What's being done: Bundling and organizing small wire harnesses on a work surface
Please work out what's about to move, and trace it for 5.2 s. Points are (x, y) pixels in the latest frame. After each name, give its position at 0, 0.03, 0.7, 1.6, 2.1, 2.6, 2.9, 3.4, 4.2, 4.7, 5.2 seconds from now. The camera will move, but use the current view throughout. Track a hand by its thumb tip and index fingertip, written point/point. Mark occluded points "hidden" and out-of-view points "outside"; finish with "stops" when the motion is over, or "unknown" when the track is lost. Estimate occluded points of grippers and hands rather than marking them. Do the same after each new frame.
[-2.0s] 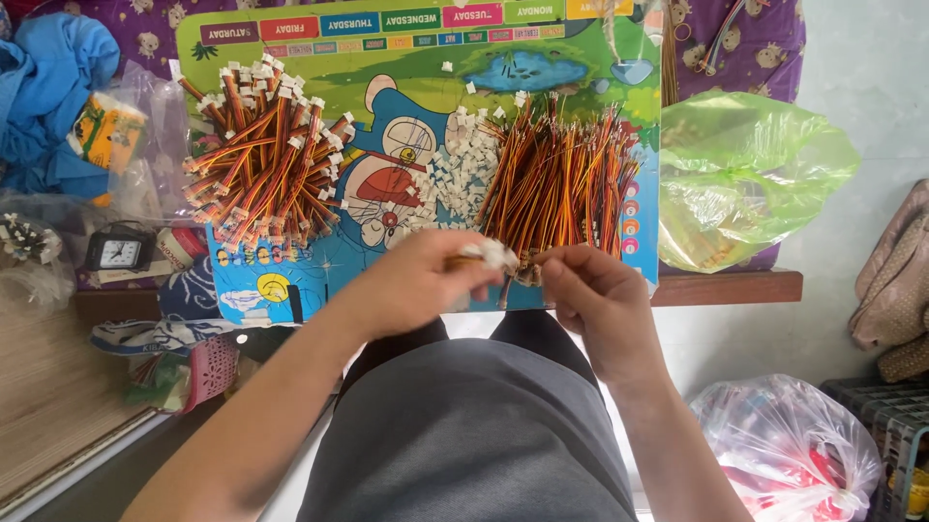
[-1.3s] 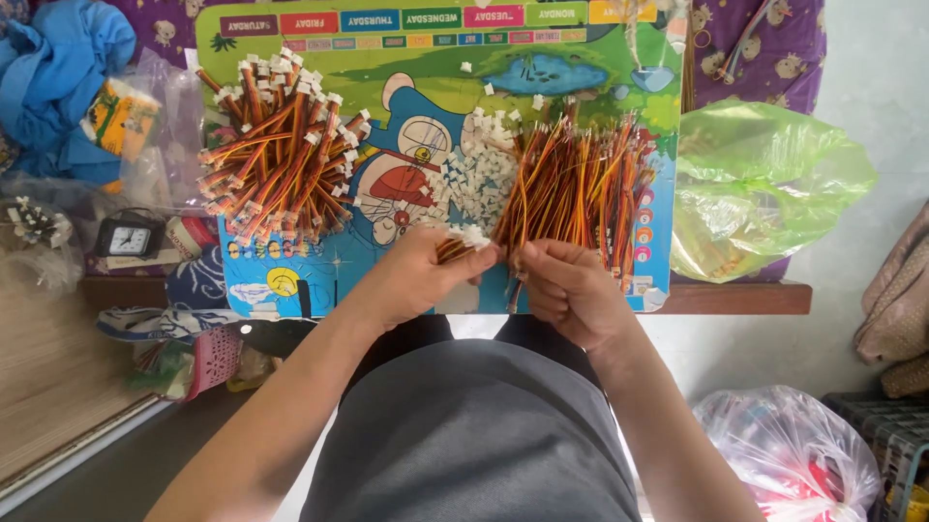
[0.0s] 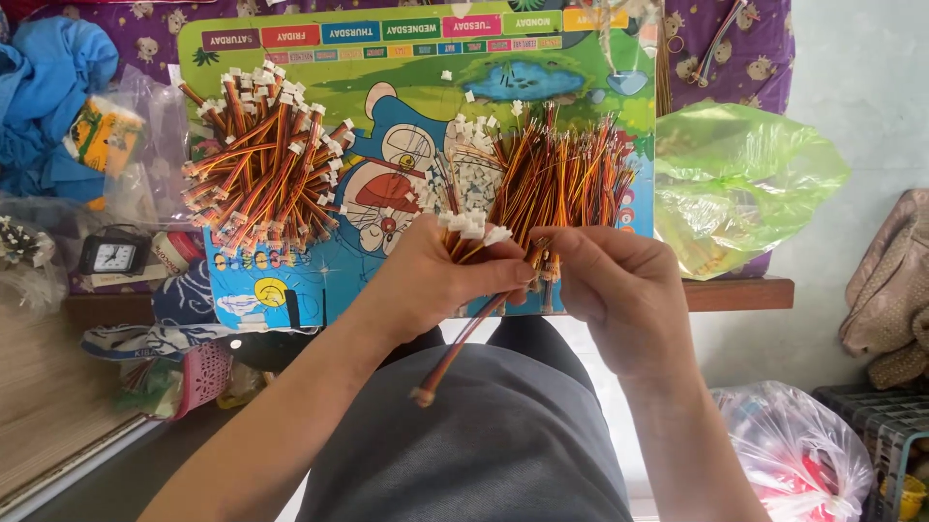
bunch of wire harnesses with white plugs: (462, 246) (461, 248) (467, 275) (464, 286) (452, 272) (454, 281) (453, 279) (463, 279) (469, 272) stops
red-orange wire harness: (476, 322) (473, 322) (455, 316) (447, 328) (444, 324) (437, 326) (456, 307) (461, 308) stops
small white connector housing: hidden hidden hidden hidden hidden hidden (548, 276) (526, 300) (530, 304) (529, 302) (525, 308)
left hand: (534, 285)/(530, 282) (535, 284)/(532, 280) (525, 287)/(521, 289) (523, 293)/(512, 305) (512, 277)/(502, 301) (504, 297)/(502, 307) (490, 303)/(490, 310) (508, 323)/(500, 329) (499, 328)/(504, 322) (503, 327)/(505, 321) (505, 324)/(506, 325)
right hand: (565, 233)/(535, 237) (559, 235)/(536, 240) (538, 242)/(527, 254) (524, 255)/(514, 264) (551, 246)/(514, 248) (558, 253)/(527, 258) (541, 285)/(529, 257) (538, 303)/(516, 277) (544, 312)/(530, 290) (542, 307)/(532, 287) (539, 315)/(534, 295)

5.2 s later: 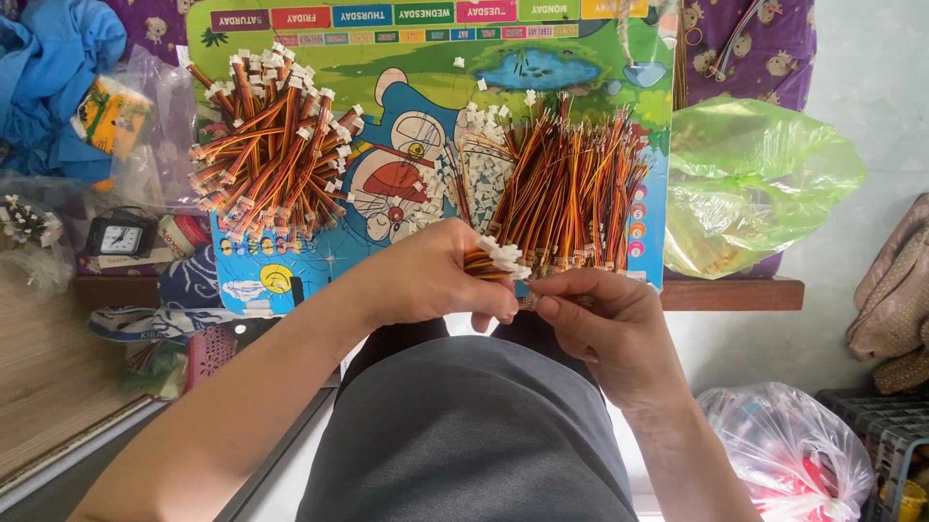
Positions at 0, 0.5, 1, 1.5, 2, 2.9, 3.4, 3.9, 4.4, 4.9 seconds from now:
bunch of wire harnesses with white plugs: (480, 262) (483, 274) (491, 267) (487, 277) (478, 278) (487, 282) (474, 276) (473, 280) (382, 214) (427, 254)
red-orange wire harness: (462, 194) (462, 194) (462, 194) (462, 194) (462, 194) (462, 194) (462, 194) (462, 194) (466, 209) (452, 223)
left hand: (510, 317)/(511, 318) (493, 313)/(491, 318) (509, 301)/(494, 306) (506, 301)/(489, 313) (513, 292)/(507, 311) (495, 290)/(510, 286) (496, 285)/(504, 297) (490, 291)/(489, 311) (427, 219)/(420, 244) (466, 260)/(443, 291)
right hand: (544, 309)/(539, 288) (535, 309)/(533, 293) (537, 301)/(535, 288) (530, 305)/(530, 292) (534, 293)/(536, 279) (533, 302)/(532, 285) (530, 294)/(529, 280) (515, 296)/(515, 286) (480, 283)/(497, 273) (477, 278)/(482, 285)

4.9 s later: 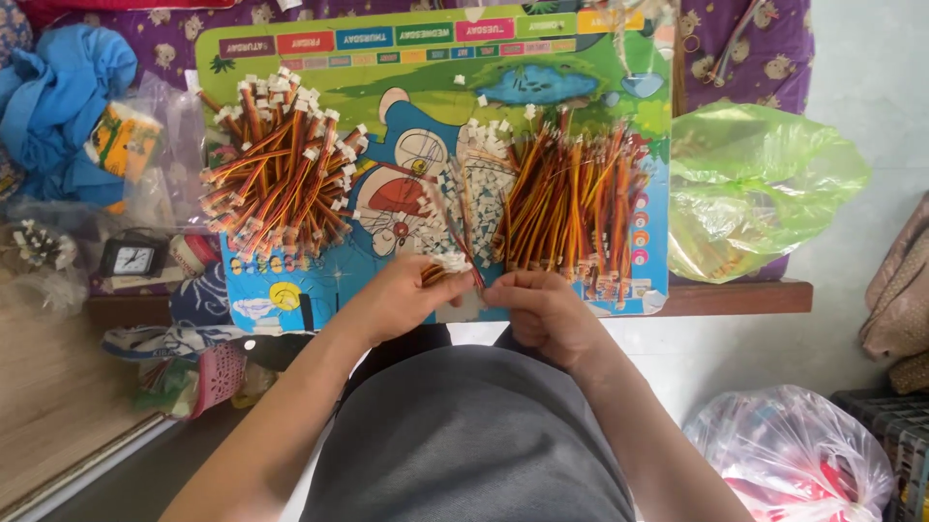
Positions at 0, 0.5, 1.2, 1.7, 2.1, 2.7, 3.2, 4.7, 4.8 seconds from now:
bunch of wire harnesses with white plugs: (437, 271) (472, 230) (493, 241) (466, 236) (469, 235) (474, 262) stops
red-orange wire harness: (460, 241) (538, 178) (497, 303) (471, 293) (478, 285) (486, 285) (481, 285) hidden hidden
small white connector housing: hidden hidden hidden (548, 261) (543, 267) (536, 277) (536, 284) hidden hidden
left hand: (474, 277)/(453, 307) (546, 240)/(529, 251) (564, 277)/(544, 303) (527, 264)/(519, 273) (541, 259)/(536, 271) (533, 304)/(521, 318) (513, 309)/(505, 323) (523, 284)/(516, 314) (518, 276)/(504, 294)
right hand: (486, 294)/(490, 300) (525, 276)/(507, 275) (570, 229)/(550, 230) (531, 266)/(516, 229) (538, 258)/(524, 257) (539, 279)/(532, 268) (551, 292)/(545, 272) (535, 276)/(534, 265) (542, 275)/(540, 261)

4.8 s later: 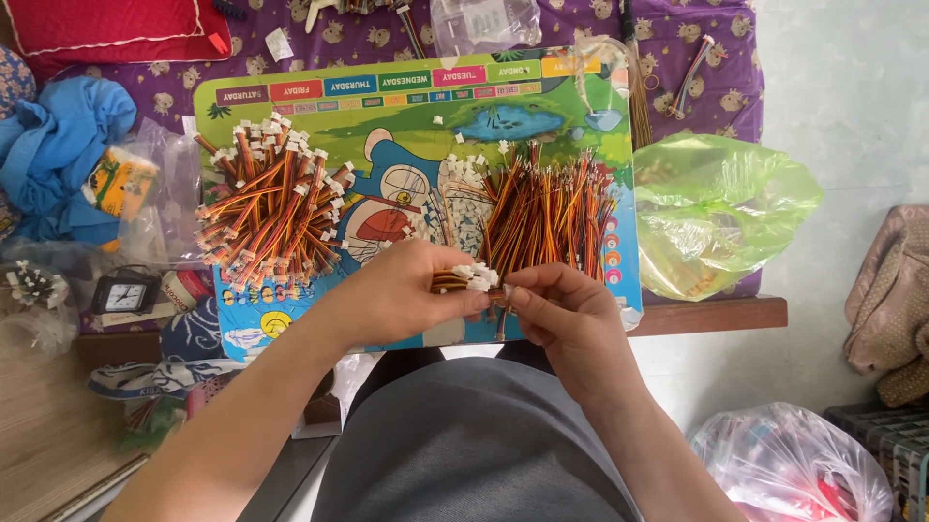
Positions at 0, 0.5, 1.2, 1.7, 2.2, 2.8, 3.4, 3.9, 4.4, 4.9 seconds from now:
bunch of wire harnesses with white plugs: (451, 281) (445, 280) (458, 282) (413, 244) (452, 268) (489, 275) (444, 285) (453, 272) (443, 278) (446, 283)
red-orange wire harness: hidden hidden hidden hidden hidden (526, 248) (484, 306) (467, 334) (453, 317) (461, 318)
left hand: (488, 297)/(477, 315) (480, 302)/(470, 320) (475, 288)/(468, 306) (443, 230)/(456, 261) (499, 279)/(483, 292) (530, 295)/(516, 301) (494, 292)/(483, 297) (511, 288)/(506, 296) (505, 286)/(489, 311) (500, 317)/(486, 331)
right hand: (515, 296)/(512, 284) (495, 303)/(493, 293) (494, 299)/(494, 288) (590, 275)/(586, 276) (552, 288)/(554, 293) (523, 307)/(510, 310) (479, 345)/(475, 358) (543, 268)/(516, 267) (535, 310)/(512, 254) (543, 301)/(519, 277)

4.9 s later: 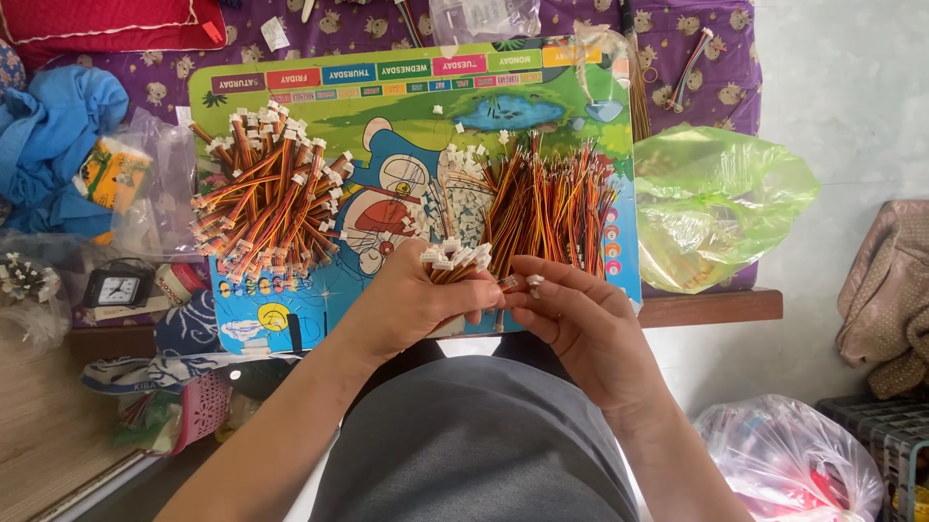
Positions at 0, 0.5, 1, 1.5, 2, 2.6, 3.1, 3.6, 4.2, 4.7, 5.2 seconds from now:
bunch of wire harnesses with white plugs: (447, 270) (464, 278) (469, 275) (474, 281) (469, 282) (474, 287) (474, 287) (443, 248) (504, 275) (453, 231) (474, 270)
red-orange wire harness: hidden hidden hidden hidden hidden hidden hidden (554, 244) (545, 262) (497, 263) (466, 322)
small white connector housing: (534, 283) (529, 297) (521, 304) hidden hidden hidden hidden hidden hidden hidden hidden
left hand: (502, 303)/(487, 318) (503, 325)/(496, 328) (502, 325)/(499, 320) (507, 312)/(490, 330) (494, 299)/(486, 319) (484, 297)/(467, 314) (482, 298)/(478, 306) (467, 246)/(463, 270) (545, 293)/(521, 314) (511, 209)/(520, 214) (535, 280)/(517, 304)
right hand: (544, 289)/(519, 265) (546, 299)/(529, 285) (532, 308)/(528, 291) (520, 306)/(520, 292) (514, 299)/(513, 288) (509, 306)/(506, 295) (504, 305)/(498, 290) (539, 289)/(558, 295) (550, 303)/(536, 310) (480, 360)/(475, 374) (564, 273)/(541, 237)

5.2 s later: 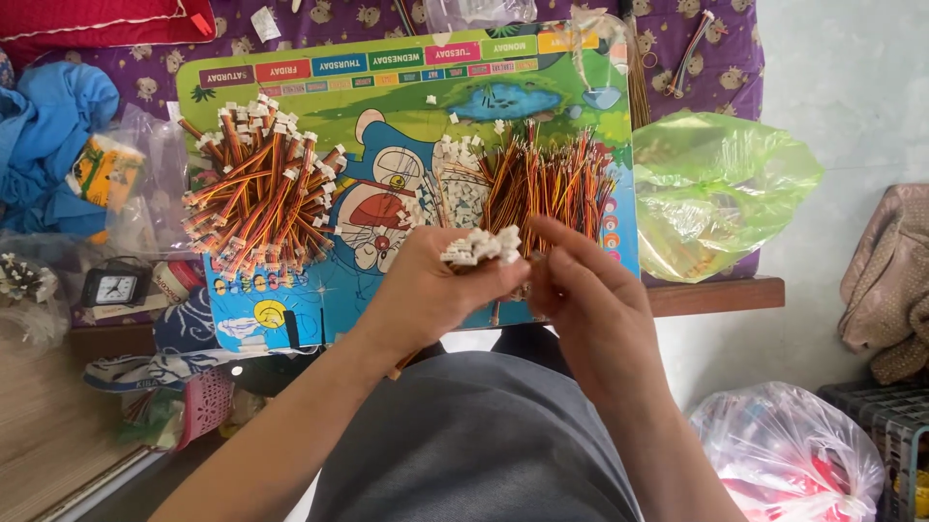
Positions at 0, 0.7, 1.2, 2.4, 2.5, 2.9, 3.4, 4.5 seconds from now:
bunch of wire harnesses with white plugs: (464, 261) (466, 272) (467, 277) (470, 280) (474, 287) (475, 287) (465, 296) (458, 270)
red-orange wire harness: (457, 315) (438, 334) (438, 342) (430, 342) (429, 345) (432, 344) hidden hidden
left hand: (527, 270)/(509, 295) (511, 312)/(498, 313) (520, 321)/(512, 320) (496, 335)/(492, 328) (498, 332)/(496, 331) (501, 337)/(496, 333) (490, 320)/(491, 329) (505, 279)/(497, 285)
right hand: (557, 263)/(533, 226) (551, 288)/(532, 280) (535, 303)/(529, 294) (535, 316)/(531, 298) (538, 320)/(533, 303) (533, 320)/(529, 305) (526, 310)/(526, 297) (534, 288)/(546, 291)

